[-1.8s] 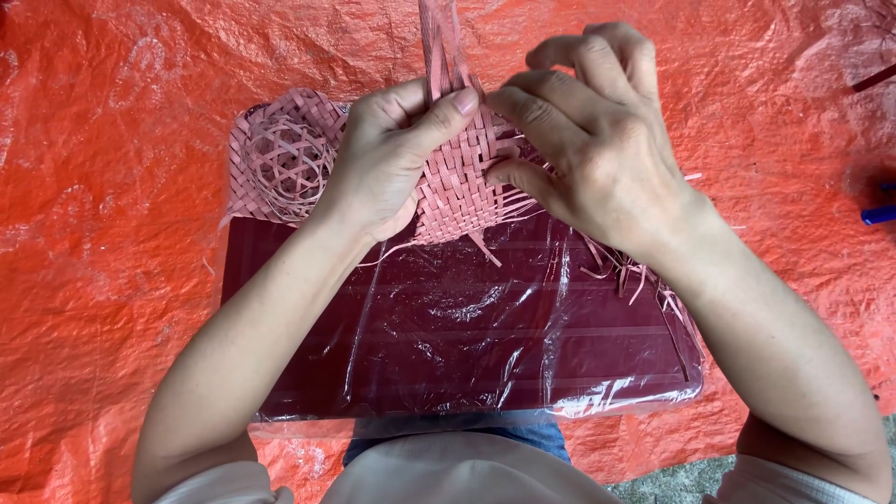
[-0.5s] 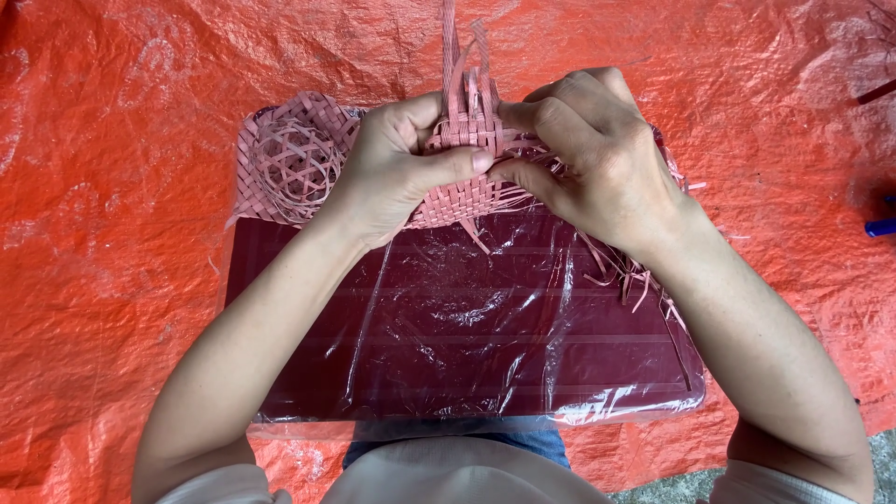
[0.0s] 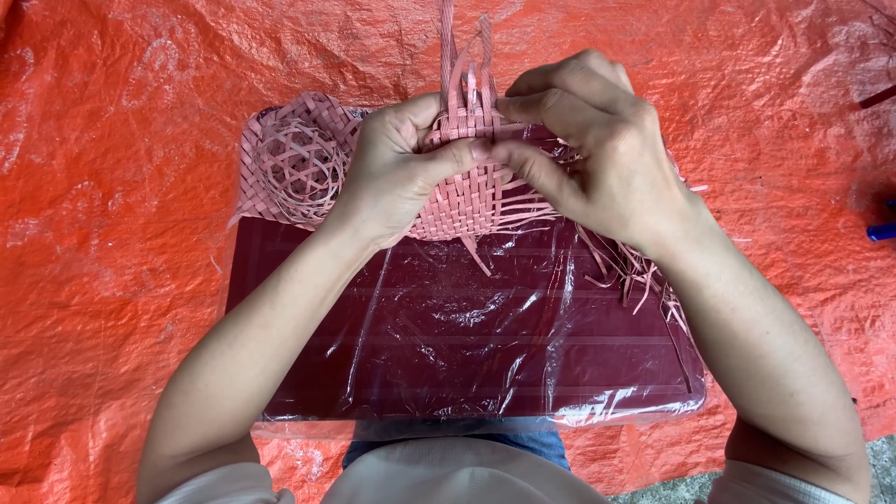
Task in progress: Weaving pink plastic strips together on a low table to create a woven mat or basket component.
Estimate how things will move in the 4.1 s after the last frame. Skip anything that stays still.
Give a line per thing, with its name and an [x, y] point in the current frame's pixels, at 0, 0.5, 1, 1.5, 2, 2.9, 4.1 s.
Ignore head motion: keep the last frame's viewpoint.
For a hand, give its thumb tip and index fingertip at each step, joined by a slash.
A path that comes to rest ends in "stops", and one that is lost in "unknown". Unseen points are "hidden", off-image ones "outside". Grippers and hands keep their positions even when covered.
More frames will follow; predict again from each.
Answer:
pink woven strip panel: [462, 175] [471, 178] [475, 187] [475, 189] [472, 163] [454, 231] [440, 256]
left hand: [491, 155]/[487, 118] [507, 158]/[507, 123] [509, 163]/[511, 119] [510, 166]/[510, 126] [506, 140]/[502, 106] [497, 314]/[505, 309] [477, 349]/[477, 322]
right hand: [493, 155]/[502, 108] [524, 111]/[516, 84] [522, 128]/[511, 103] [518, 139]/[501, 114] [503, 114]/[501, 81] [509, 327]/[507, 328] [505, 352]/[503, 346]

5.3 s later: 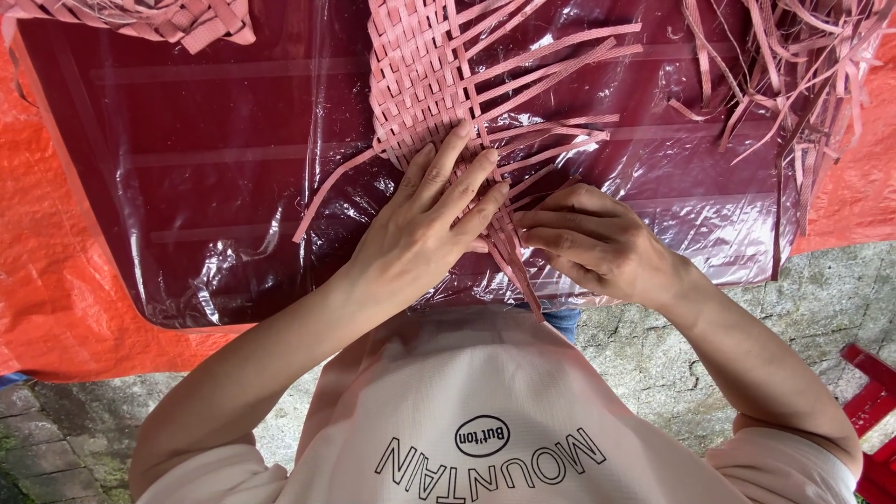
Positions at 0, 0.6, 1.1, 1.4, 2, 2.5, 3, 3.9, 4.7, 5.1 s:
left hand: [484, 245]/[502, 185] [488, 243]/[499, 193] [488, 246]/[503, 189] [491, 248]/[493, 184] [491, 246]/[492, 180] [498, 262]/[497, 179] [505, 233]/[500, 179] [507, 233]/[507, 175] [503, 233]/[504, 189] [498, 232]/[505, 194]
right hand: [538, 258]/[527, 242] [515, 263]/[512, 231] [512, 232]/[503, 207] [523, 229]/[509, 227] [521, 262]/[514, 254] [543, 290]/[522, 264] [526, 262]/[541, 263] [521, 265]/[521, 260] [550, 231]/[534, 227] [533, 207]/[531, 182]

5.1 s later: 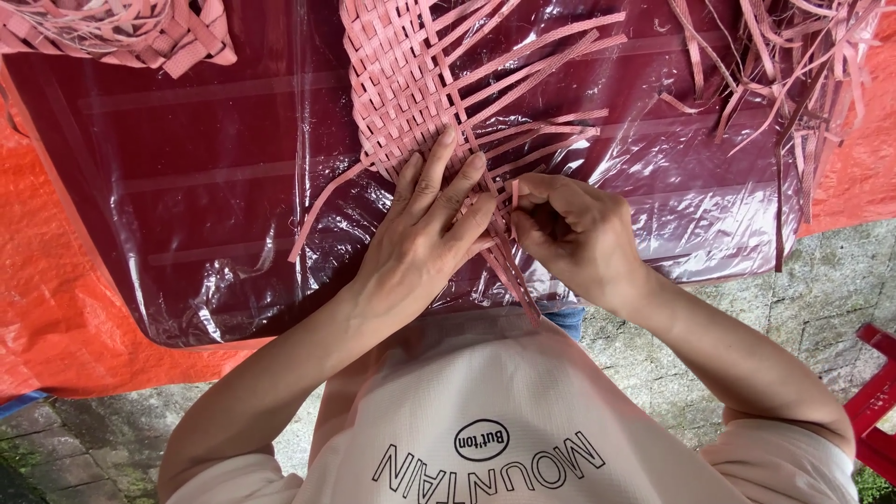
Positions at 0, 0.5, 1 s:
right hand: [522, 211]/[519, 186] [509, 209]/[514, 208] [518, 206]/[506, 184]

